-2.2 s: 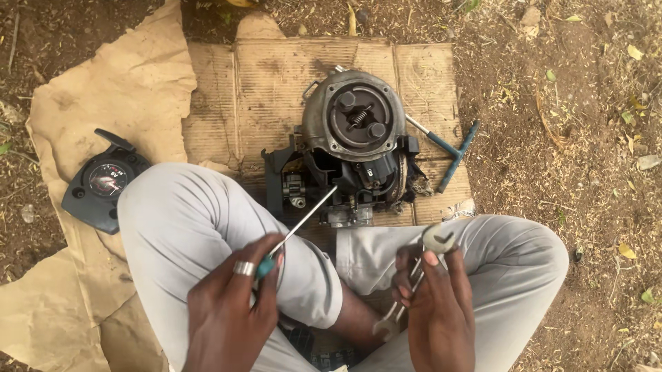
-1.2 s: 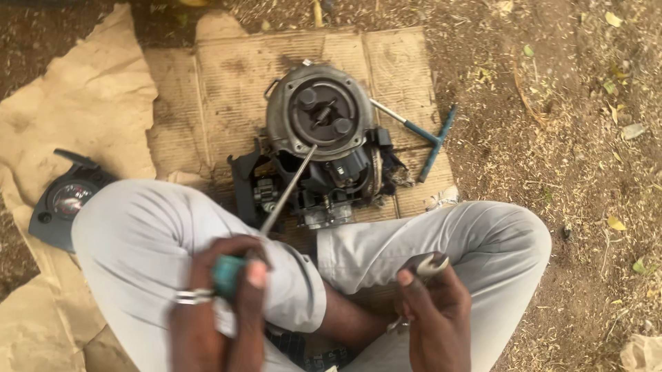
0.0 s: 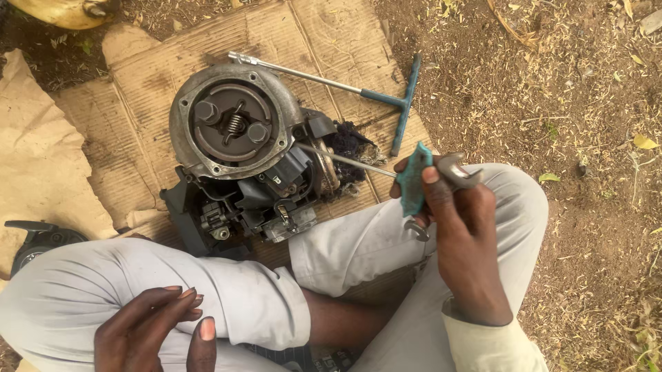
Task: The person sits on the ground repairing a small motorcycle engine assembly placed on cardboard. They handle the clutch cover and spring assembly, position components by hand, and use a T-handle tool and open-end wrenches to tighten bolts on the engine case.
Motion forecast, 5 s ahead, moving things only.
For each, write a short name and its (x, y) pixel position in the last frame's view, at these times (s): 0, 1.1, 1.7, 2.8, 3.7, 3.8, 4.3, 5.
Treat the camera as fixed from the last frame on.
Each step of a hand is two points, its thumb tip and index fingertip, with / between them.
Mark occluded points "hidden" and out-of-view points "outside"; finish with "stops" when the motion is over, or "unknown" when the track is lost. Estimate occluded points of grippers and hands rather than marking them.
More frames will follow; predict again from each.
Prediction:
short teal T-handle driver: (391, 174) (360, 133) (369, 129) (374, 144) (425, 155) (419, 163) (386, 181) (372, 196)
silver open-end wrench: (441, 196) (416, 132) (445, 107) (441, 128) (488, 187) (480, 192) (457, 226) (432, 250)
small engine assembly with clutch: (246, 160) (246, 160) (257, 151) (267, 165) (288, 141) (287, 137) (283, 141) (277, 148)
left hand: (206, 317)/(191, 297) (191, 266)/(137, 220) (287, 192)/(213, 73) (272, 197)/(232, 88) (287, 164)/(248, 65) (287, 162)/(248, 64) (282, 168)/(242, 66) (280, 178)/(238, 77)
right hand: (430, 170)/(404, 172) (392, 141)/(373, 123) (398, 134)/(385, 113) (403, 139)/(398, 123) (429, 188)/(439, 171) (420, 193)/(434, 179) (396, 225)/(408, 205) (380, 244)/(387, 221)

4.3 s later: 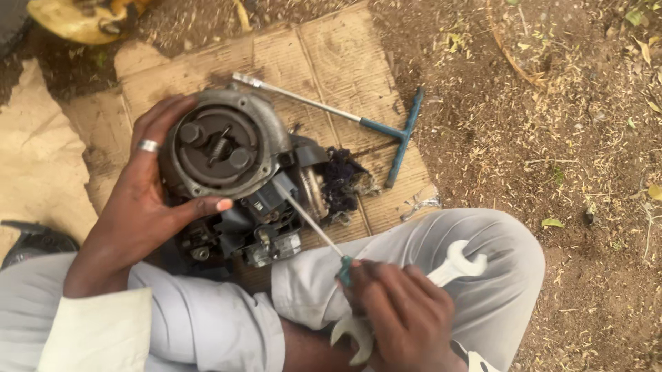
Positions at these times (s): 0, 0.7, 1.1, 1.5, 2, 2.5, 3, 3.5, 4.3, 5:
short teal T-handle driver: (327, 241) (306, 259) (292, 272) (295, 261) (302, 224) (282, 209) (232, 202) stops
silver open-end wrench: (410, 298) (378, 322) (370, 329) (388, 291) (394, 193) (381, 187) (369, 146) (302, 164) (255, 88) (245, 119)
small engine assembly with clutch: (238, 178) (229, 186) (221, 195) (220, 196) (220, 197) (214, 199) (194, 191) (199, 189) (165, 199) (180, 203)
left hand: (229, 209)/(194, 100) (229, 218)/(187, 112) (225, 224)/(182, 120) (224, 224)/(180, 125) (225, 229)/(180, 125) (234, 216)/(165, 118) (234, 201)/(149, 114) (225, 172)/(204, 158) (145, 155)/(121, 122) (151, 139)/(140, 136)
right hand: (343, 287)/(357, 267) (325, 306)/(332, 283) (320, 317)/(326, 288) (338, 261)/(347, 253) (339, 197)/(351, 190) (335, 176)/(339, 163) (359, 148)/(353, 119) (284, 170)/(290, 174) (236, 161)/(214, 157) (240, 179)/(203, 165)

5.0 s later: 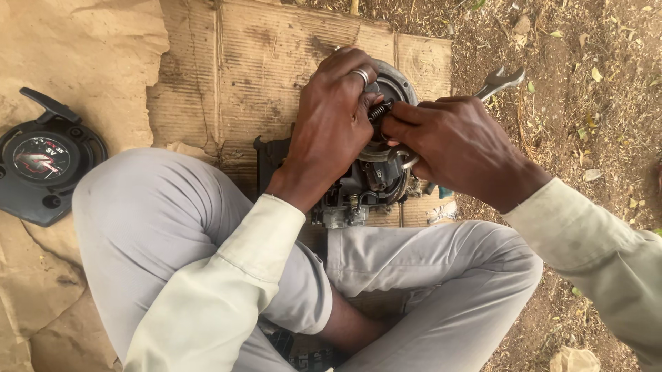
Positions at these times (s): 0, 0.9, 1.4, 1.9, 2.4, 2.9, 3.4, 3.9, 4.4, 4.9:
silver open-end wrench: (460, 112) (460, 123) (450, 91) (439, 91) (439, 118) (441, 123) (446, 148) (437, 157) (426, 185) (455, 132)
small engine assembly with clutch: (356, 151) (365, 140) (363, 137) (359, 139) (361, 146) (361, 147) (365, 156) (364, 154) (364, 149) (367, 146)
left hand: (371, 93)/(372, 88) (388, 144)/(393, 122) (395, 139)/(389, 122) (394, 136)/(379, 124) (389, 136)/(380, 114) (373, 188)/(386, 65) (380, 194)/(396, 78) (381, 193)/(397, 83) (391, 175)/(387, 68) (390, 184)/(390, 71)
right hand: (414, 150)/(388, 128) (435, 134)/(432, 132) (415, 110)/(411, 106) (407, 115)/(407, 104) (407, 126)/(412, 119) (409, 129)/(421, 123) (410, 134)/(423, 139) (415, 156)/(433, 138) (412, 188)/(424, 175) (433, 140)/(429, 132)

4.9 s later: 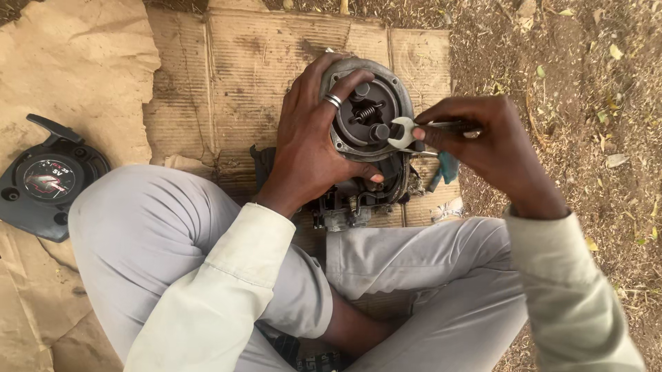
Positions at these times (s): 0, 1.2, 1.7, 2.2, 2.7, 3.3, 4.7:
silver open-end wrench: (445, 128) (397, 164) (424, 161) (412, 151) (444, 106) (401, 37) (504, 187)
dark hex clutch bolt: (381, 131) (383, 131) (371, 138) (360, 145) (381, 133) stops
left hand: (380, 186)/(368, 71) (382, 179)/(365, 69) (361, 150)/(361, 84) (356, 142)/(358, 87) (374, 156)/(356, 76) (367, 173)/(350, 49) (365, 99)/(363, 88)
right hand: (422, 138)/(418, 130) (397, 158)/(401, 150) (385, 159)/(381, 132) (393, 154)/(390, 136) (423, 108)/(422, 98) (388, 61)/(380, 46) (502, 188)/(499, 181)

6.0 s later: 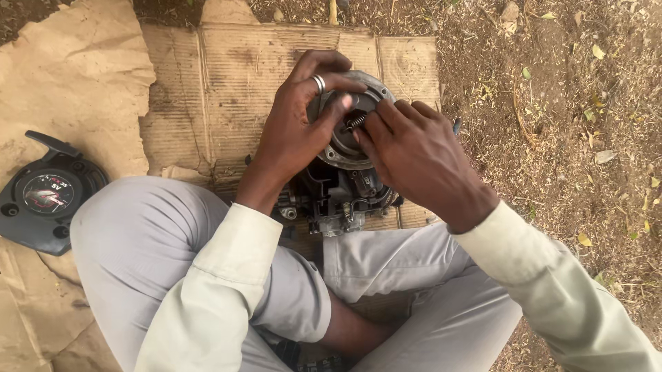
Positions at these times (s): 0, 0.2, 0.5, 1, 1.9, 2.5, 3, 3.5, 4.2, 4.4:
left hand: (356, 105)/(357, 96) (368, 111)/(343, 97) (355, 111)/(359, 94) (354, 110)/(356, 98) (363, 116)/(338, 101) (365, 114)/(337, 98) (363, 120)/(347, 99) (363, 118)/(352, 96) (363, 110)/(339, 99) (359, 111)/(340, 102)
right hand: (357, 134)/(374, 129) (369, 148)/(377, 132) (377, 151)/(376, 134) (370, 162)/(369, 142) (361, 148)/(371, 137) (369, 158)/(364, 138) (358, 141)/(376, 141) (363, 147)/(368, 127) (362, 148)/(371, 138) (355, 134)/(375, 138)

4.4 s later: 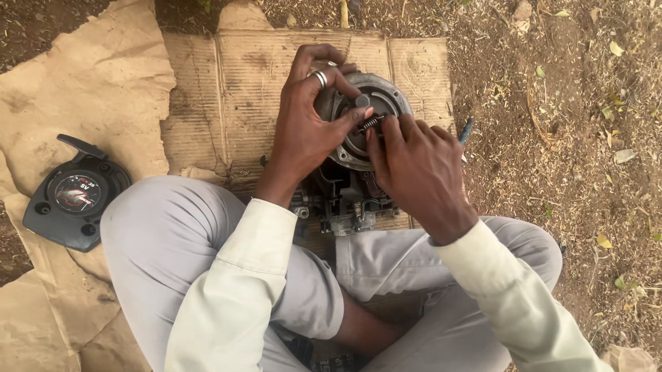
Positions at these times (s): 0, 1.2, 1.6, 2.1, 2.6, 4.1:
left hand: (373, 109)/(354, 101) (374, 109)/(354, 103) (375, 111)/(354, 98) (357, 105)/(359, 89) (375, 109)/(351, 102) (372, 105)/(349, 100)
right hand: (369, 133)/(389, 136) (367, 133)/(385, 138) (372, 145)/(386, 131) (380, 151)/(381, 127) (396, 143)/(404, 141) (496, 146)/(493, 144)

